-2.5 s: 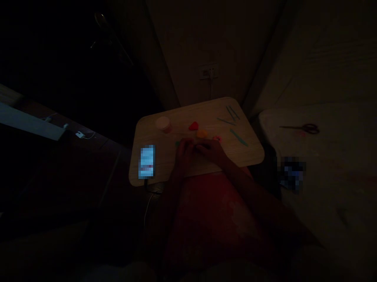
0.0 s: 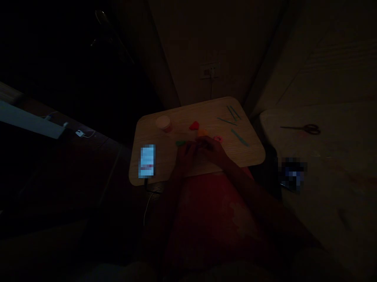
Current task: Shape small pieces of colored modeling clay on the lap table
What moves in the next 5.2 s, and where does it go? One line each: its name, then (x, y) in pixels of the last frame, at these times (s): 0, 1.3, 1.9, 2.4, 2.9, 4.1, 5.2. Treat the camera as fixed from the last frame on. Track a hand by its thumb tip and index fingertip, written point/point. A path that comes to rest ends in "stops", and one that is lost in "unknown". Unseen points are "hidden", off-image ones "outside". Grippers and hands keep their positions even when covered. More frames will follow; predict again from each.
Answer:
right hand: (198, 149)/(195, 141) (201, 146)/(201, 147) (198, 145)/(201, 153) (199, 144)/(201, 151) (196, 146)/(202, 154) (196, 151)/(194, 149) (196, 153)/(196, 150)

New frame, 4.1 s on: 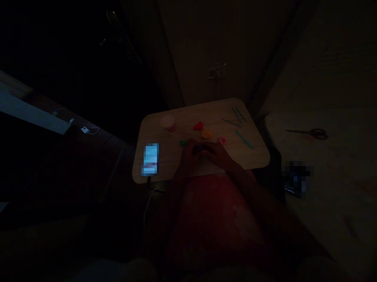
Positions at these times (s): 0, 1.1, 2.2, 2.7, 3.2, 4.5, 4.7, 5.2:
right hand: (200, 151)/(198, 149) (200, 153)/(200, 151) (202, 149)/(198, 151) (204, 146)/(201, 151) (200, 152)/(196, 150) (201, 148)/(202, 154) (201, 149)/(208, 158) (202, 150)/(204, 155)

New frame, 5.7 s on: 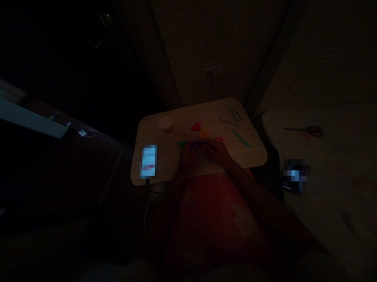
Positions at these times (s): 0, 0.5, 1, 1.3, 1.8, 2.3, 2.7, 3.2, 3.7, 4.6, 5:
left hand: (196, 145)/(196, 147) (201, 151)/(199, 160) (198, 147)/(196, 153) (202, 147)/(202, 141) (199, 146)/(198, 147) (201, 149)/(200, 144) (199, 146)/(199, 147) (202, 147)/(200, 151) (202, 149)/(197, 149) (201, 149)/(196, 146) (200, 147)/(200, 146)
right hand: (201, 147)/(201, 150) (199, 151)/(204, 156) (203, 145)/(207, 156) (199, 149)/(200, 156) (200, 147)/(201, 147) (203, 142)/(201, 148) (200, 147)/(200, 145) (201, 150)/(205, 151) (201, 147)/(200, 146) stops

